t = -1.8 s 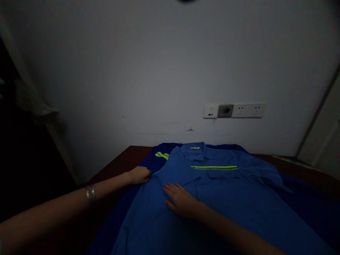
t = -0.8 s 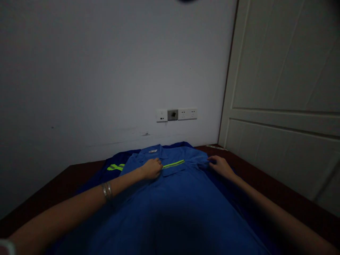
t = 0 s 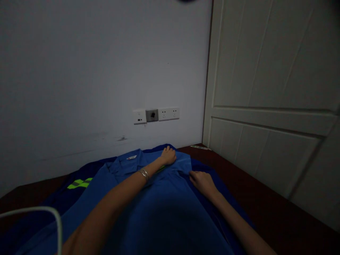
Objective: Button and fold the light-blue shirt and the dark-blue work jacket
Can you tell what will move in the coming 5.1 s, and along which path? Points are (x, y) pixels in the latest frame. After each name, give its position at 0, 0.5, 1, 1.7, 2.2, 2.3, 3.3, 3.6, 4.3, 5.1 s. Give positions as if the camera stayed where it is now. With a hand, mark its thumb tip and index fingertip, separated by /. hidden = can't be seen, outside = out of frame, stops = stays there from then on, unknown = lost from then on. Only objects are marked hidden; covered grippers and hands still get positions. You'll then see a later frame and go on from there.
light-blue shirt: (146, 202) (151, 202) (147, 202) (144, 210) (130, 215) (130, 217) (129, 221) (133, 217) (136, 212) (130, 220)
left hand: (176, 156)/(174, 154) (188, 155)/(187, 152) (187, 153)/(187, 152) (161, 139)/(163, 141) (144, 156)/(144, 152) (141, 159)/(141, 155) (138, 159)/(140, 156) (151, 146)/(152, 143) (163, 139)/(164, 137) (143, 148)/(143, 147)
right hand: (192, 176)/(191, 177) (192, 175)/(191, 177) (191, 174)/(188, 172) (177, 164)/(175, 163) (163, 181)/(153, 174) (162, 184)/(153, 178) (163, 180)/(159, 179) (174, 165)/(177, 164) (184, 162)/(186, 159) (169, 173)/(164, 169)

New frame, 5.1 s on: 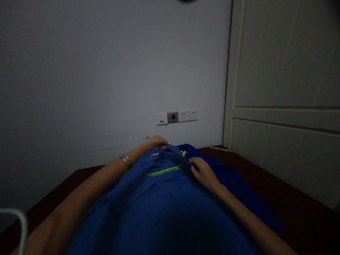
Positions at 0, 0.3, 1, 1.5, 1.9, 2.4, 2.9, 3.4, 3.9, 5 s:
light-blue shirt: (161, 200) (159, 204) (159, 198) (162, 194) (162, 194) (159, 195) (155, 201) (154, 204) (152, 202) (153, 197)
left hand: (167, 145)/(167, 144) (153, 170)/(154, 168) (161, 156)/(162, 158) (171, 154)/(169, 156) (173, 155)/(174, 155) (166, 165)/(168, 165) (161, 182)/(156, 188) (160, 179)/(159, 184) (145, 174)/(147, 174) (131, 164)/(131, 164)
right hand: (192, 166)/(188, 163) (180, 190)/(177, 192) (192, 180)/(191, 177) (201, 175)/(197, 176) (204, 176)/(200, 176) (204, 179)/(195, 174) (199, 190)/(188, 186) (194, 191)/(187, 189) (195, 191)/(188, 188) (144, 182)/(142, 177)

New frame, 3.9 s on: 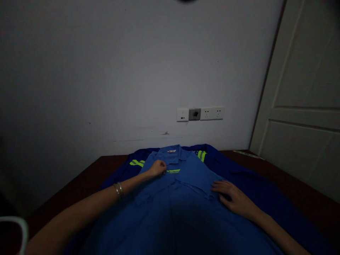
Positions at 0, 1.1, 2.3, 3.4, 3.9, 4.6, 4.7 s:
left hand: (164, 168)/(165, 168) (149, 156)/(148, 157) unknown
right hand: (220, 196)/(211, 190) (163, 176)/(161, 170) (168, 173)/(165, 170) (163, 181)/(161, 177) (163, 176)/(160, 174) (161, 176)/(157, 173) (161, 175)/(157, 173)

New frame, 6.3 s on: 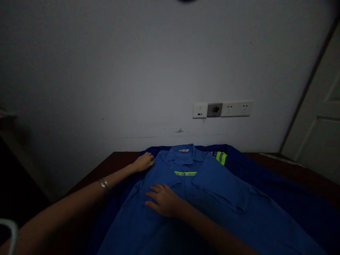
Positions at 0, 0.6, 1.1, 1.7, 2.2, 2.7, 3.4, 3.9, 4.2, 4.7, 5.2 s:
left hand: (154, 163)/(154, 162) (137, 184)/(143, 181) (132, 184)/(134, 186) (153, 190)/(156, 190) (188, 188)/(196, 182) (207, 197)/(203, 181) (202, 180)/(200, 177) (199, 179)/(200, 179) (194, 178)/(196, 178) (193, 180)/(195, 177) (213, 199)/(213, 183)
right hand: (148, 204)/(146, 194) (159, 155)/(157, 153) (162, 153)/(159, 153) (168, 163)/(166, 160) (226, 167)/(226, 165) (231, 172)/(230, 172) (218, 154)/(213, 153) (211, 155)/(207, 155) (213, 153)/(212, 154) (213, 153)/(210, 150) (230, 174)/(225, 170)

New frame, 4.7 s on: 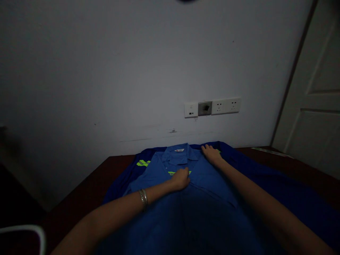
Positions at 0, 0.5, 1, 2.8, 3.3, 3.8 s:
light-blue shirt: (182, 198) (182, 203) (188, 208) (188, 208) (194, 215) (192, 212)
left hand: (187, 179)/(189, 176) (206, 197)/(206, 181) (195, 196)/(194, 182) outside unknown
right hand: (206, 151)/(203, 149) (222, 171)/(218, 168) (219, 176)/(214, 169) unknown

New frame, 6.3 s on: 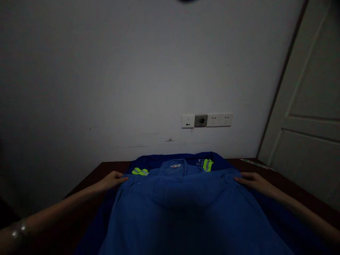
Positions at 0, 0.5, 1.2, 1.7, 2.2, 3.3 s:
light-blue shirt: (183, 209) (182, 203) stops
left hand: (129, 179)/(123, 187) (135, 172)/(136, 172) (138, 173)/(140, 171) unknown

